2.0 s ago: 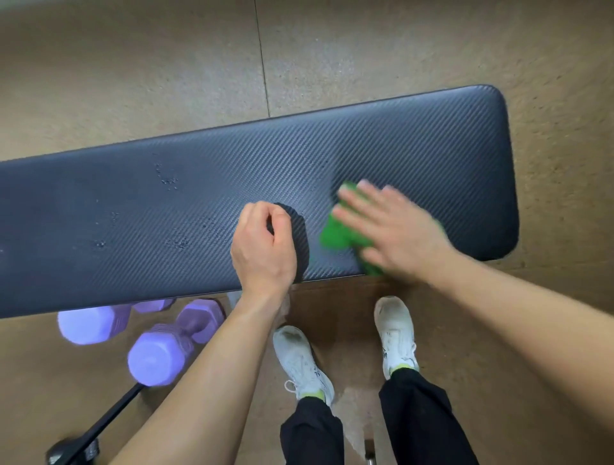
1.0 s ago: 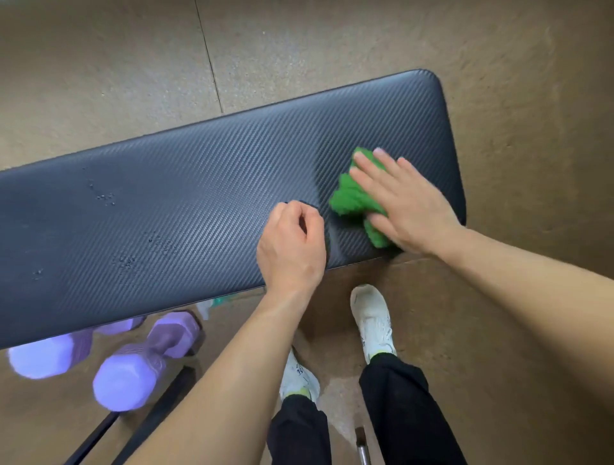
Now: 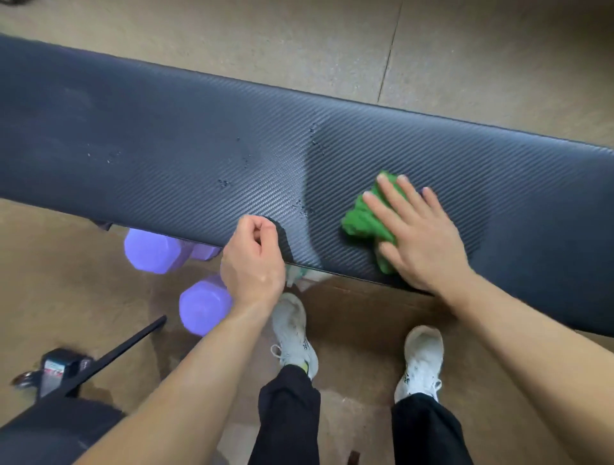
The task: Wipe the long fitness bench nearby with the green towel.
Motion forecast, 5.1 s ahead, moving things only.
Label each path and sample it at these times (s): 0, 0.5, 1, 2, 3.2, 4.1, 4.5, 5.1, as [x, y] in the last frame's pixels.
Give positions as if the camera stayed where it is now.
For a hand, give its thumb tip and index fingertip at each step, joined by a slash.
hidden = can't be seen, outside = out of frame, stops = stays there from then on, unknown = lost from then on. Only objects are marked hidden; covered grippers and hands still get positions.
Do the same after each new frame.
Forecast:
green towel: [376, 219] [330, 180] [279, 169] [293, 220] [173, 172] outside outside outside
left hand: [260, 224]/[266, 233] [204, 206]/[212, 215] [169, 192]/[182, 197] [309, 227]/[273, 183] [165, 176]/[172, 147] [2, 92]/outside outside outside
right hand: [383, 246]/[369, 196] [346, 205]/[323, 155] [293, 194]/[270, 146] [298, 150]/[291, 116] [159, 88]/[165, 61] [145, 86]/[159, 67] stops

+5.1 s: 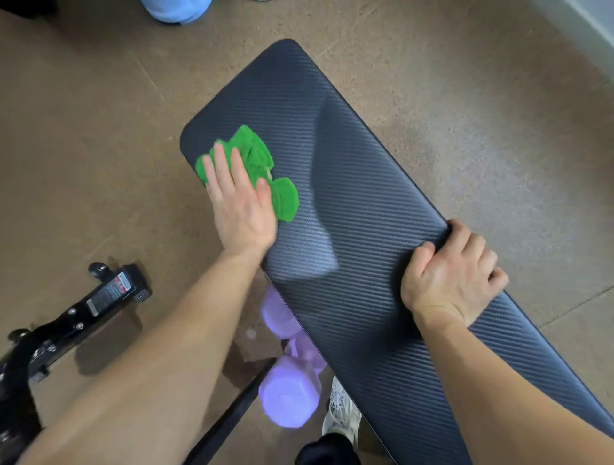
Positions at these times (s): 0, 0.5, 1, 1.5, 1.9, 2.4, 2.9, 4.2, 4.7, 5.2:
green towel: [254, 170] [232, 103] [356, 143] [397, 183] [340, 83] [298, 81] [250, 101] [252, 93] [345, 79] [359, 109]
left hand: [259, 181]/[235, 155] [229, 103]/[205, 87] [345, 150]/[358, 117] [407, 163]/[394, 158] [335, 55]/[323, 63] [281, 94]/[282, 71] [224, 84]/[221, 71] [228, 64]/[227, 68] [339, 70]/[344, 43] [351, 69]/[344, 83]
right hand: [433, 246]/[452, 229] [432, 246]/[453, 228] [430, 247]/[452, 232] [429, 247]/[451, 232] [429, 246]/[454, 232] [363, 179]/[381, 139] [230, 70]/[248, 75] [235, 48]/[249, 59] [354, 82]/[361, 102] [366, 103]/[358, 114]

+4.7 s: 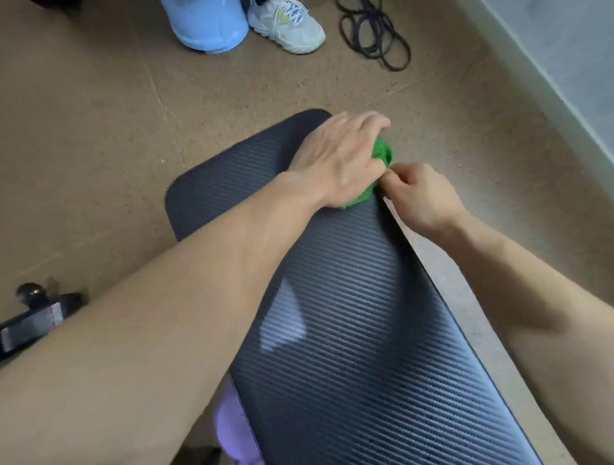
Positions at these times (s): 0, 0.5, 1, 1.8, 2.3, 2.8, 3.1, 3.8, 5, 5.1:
green towel: [376, 168] [387, 207] [383, 209] [495, 379] [471, 386] [472, 402] outside outside outside outside
left hand: [372, 159]/[382, 130] [387, 162]/[372, 170] [383, 172]/[369, 177] [500, 354]/[470, 341] [496, 346]/[460, 338] [509, 368]/[469, 359] outside outside outside outside
right hand: [386, 174]/[390, 197] [401, 208]/[385, 212] [377, 210]/[382, 184] [470, 383]/[492, 362] [491, 386]/[489, 395] [488, 406]/[488, 398] outside outside outside outside

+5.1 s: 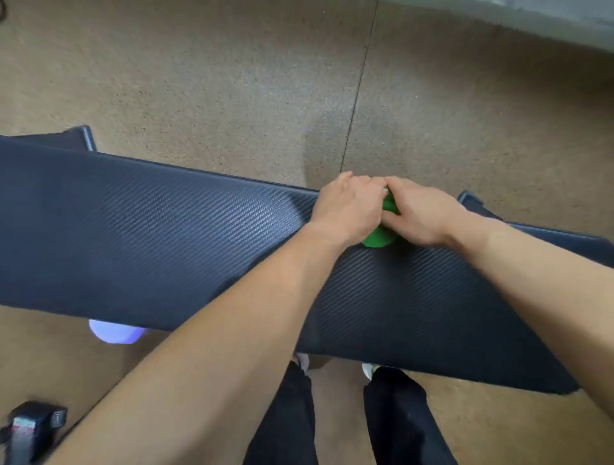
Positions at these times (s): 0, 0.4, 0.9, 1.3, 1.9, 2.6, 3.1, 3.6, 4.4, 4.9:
green towel: [383, 222] [369, 222] [376, 228] [512, 244] [558, 242] [585, 238] [611, 246] [591, 311] [589, 343] [518, 395]
left hand: [378, 187]/[374, 189] [374, 185]/[371, 187] [394, 190]/[386, 193] [524, 213]/[511, 214] [568, 218]/[555, 215] [594, 219]/[589, 217] outside [612, 302]/[605, 301] [604, 340]/[600, 335] [478, 395]/[495, 392]
right hand: [373, 211]/[379, 189] [366, 203]/[375, 189] [390, 210]/[391, 195] [523, 227]/[523, 223] [577, 235]/[570, 225] [607, 239]/[606, 224] outside [601, 312]/[591, 303] [590, 351]/[587, 339] [507, 392]/[506, 373]

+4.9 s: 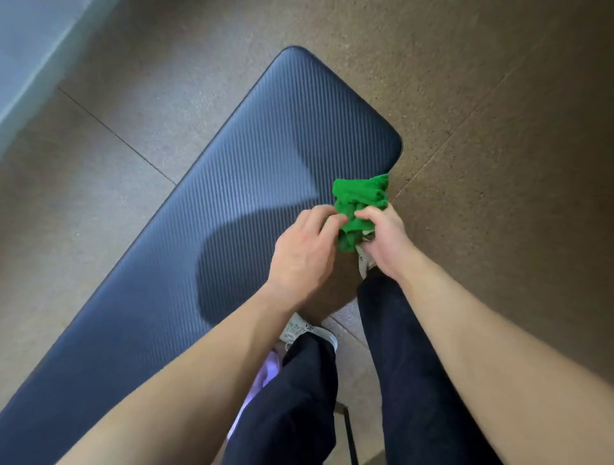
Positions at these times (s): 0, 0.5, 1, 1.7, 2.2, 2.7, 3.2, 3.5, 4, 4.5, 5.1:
green towel: [358, 204] [359, 191] [355, 189] [347, 203] [363, 186] [303, 261] [259, 309] [292, 267] [256, 371] [277, 290] [286, 301]
left hand: [332, 240]/[340, 223] [377, 196]/[385, 205] [351, 211]/[359, 230] [358, 224]/[359, 228] [369, 201]/[369, 208] [315, 275]/[313, 273] [256, 331]/[264, 329] [303, 287]/[307, 284] [257, 383]/[265, 374] [274, 319]/[279, 310] [293, 309]/[289, 288]
right hand: [349, 213]/[354, 196] [382, 166]/[365, 191] [368, 174]/[366, 192] [346, 190]/[345, 205] [374, 173]/[365, 190] [313, 243]/[305, 267] [260, 299]/[253, 330] [303, 254]/[297, 275] [244, 365]/[252, 357] [302, 301]/[265, 308] [292, 295]/[260, 306]

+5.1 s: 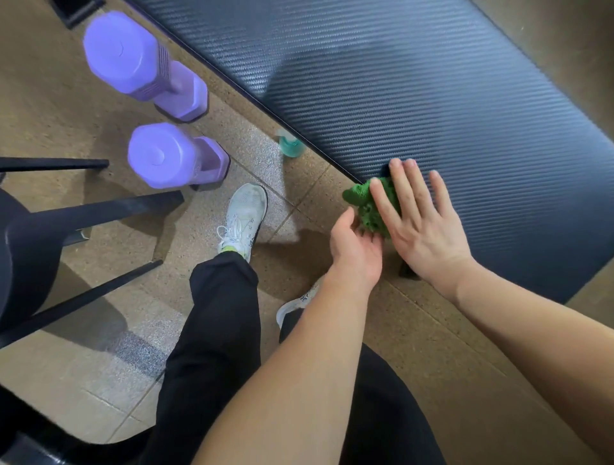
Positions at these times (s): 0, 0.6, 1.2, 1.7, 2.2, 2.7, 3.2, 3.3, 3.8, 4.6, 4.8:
green towel: [371, 204] [340, 173] [288, 126] [222, 74] [220, 78] [203, 63] [158, 29] outside outside outside outside
left hand: [353, 211]/[369, 204] [349, 168]/[359, 171] [296, 120]/[310, 136] [224, 72]/[250, 92] [227, 80]/[251, 100] [211, 66]/[238, 91] [170, 33]/[204, 64] outside/[157, 25] outside/[136, 8] outside outside
right hand: [397, 214]/[381, 176] [373, 194]/[365, 152] [311, 147]/[317, 95] [241, 82]/[238, 32] [241, 81]/[228, 31] [222, 68]/[210, 15] [174, 26]/outside outside outside outside outside

